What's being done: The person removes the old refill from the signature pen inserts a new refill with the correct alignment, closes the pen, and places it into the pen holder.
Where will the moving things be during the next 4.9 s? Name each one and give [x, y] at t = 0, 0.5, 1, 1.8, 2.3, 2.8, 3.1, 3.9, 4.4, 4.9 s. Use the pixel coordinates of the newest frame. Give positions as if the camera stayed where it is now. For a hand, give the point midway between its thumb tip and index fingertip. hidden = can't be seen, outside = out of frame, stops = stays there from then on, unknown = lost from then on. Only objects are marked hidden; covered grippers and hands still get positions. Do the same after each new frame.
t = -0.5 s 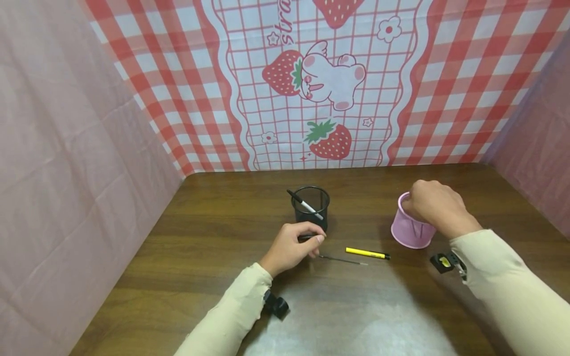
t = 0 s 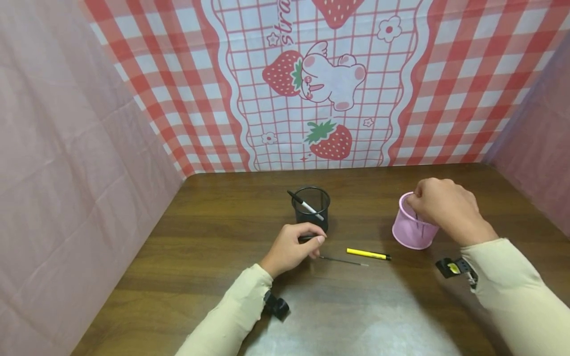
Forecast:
thin pen refill: [418, 220] [420, 212] [417, 206] [419, 178] [418, 170] [398, 174] [401, 169] [383, 188] [368, 205] [361, 218]
right hand: [418, 203] [422, 196] [421, 188] [424, 179] [424, 174] [406, 178] [406, 173] [391, 193] [375, 210] [367, 221]

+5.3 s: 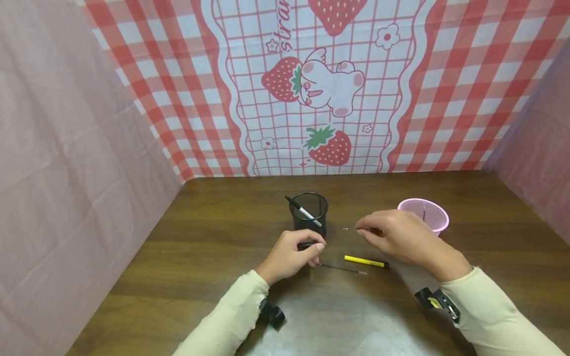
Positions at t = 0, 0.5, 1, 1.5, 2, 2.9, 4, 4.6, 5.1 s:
thin pen refill: [354, 229] [349, 234] [344, 240] [340, 243] [338, 246] stops
right hand: [361, 231] [357, 236] [351, 242] [348, 245] [346, 247] [341, 249] [351, 243] [347, 245] [342, 249]

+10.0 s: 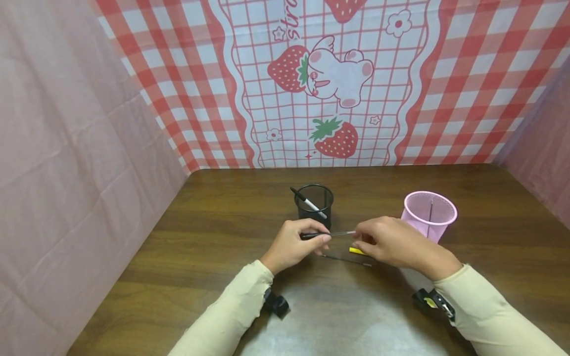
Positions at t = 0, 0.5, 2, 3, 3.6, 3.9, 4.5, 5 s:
yellow pen barrel: [357, 251] [357, 251] [359, 251] [363, 237] [362, 233] [361, 233] stops
right hand: [358, 244] [364, 248] [371, 252] [372, 243] [372, 238] [371, 238] [367, 237] [364, 236]

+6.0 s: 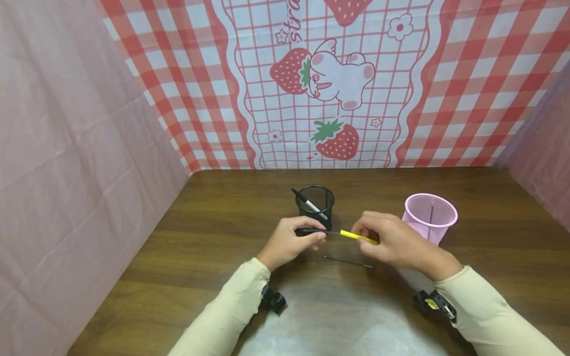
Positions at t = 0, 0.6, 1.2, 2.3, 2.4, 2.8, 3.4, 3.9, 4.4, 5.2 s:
black pen grip section: [308, 231] [314, 234] [315, 236] stops
yellow pen barrel: [358, 236] [355, 238] [354, 239] [353, 240] [353, 240] [353, 239] [351, 238] [350, 238] [344, 239] [352, 239]
left hand: [329, 232] [334, 236] [335, 238] stops
right hand: [362, 239] [357, 239] [356, 241] [353, 242] [353, 242] [353, 241] [351, 240] [349, 241] stops

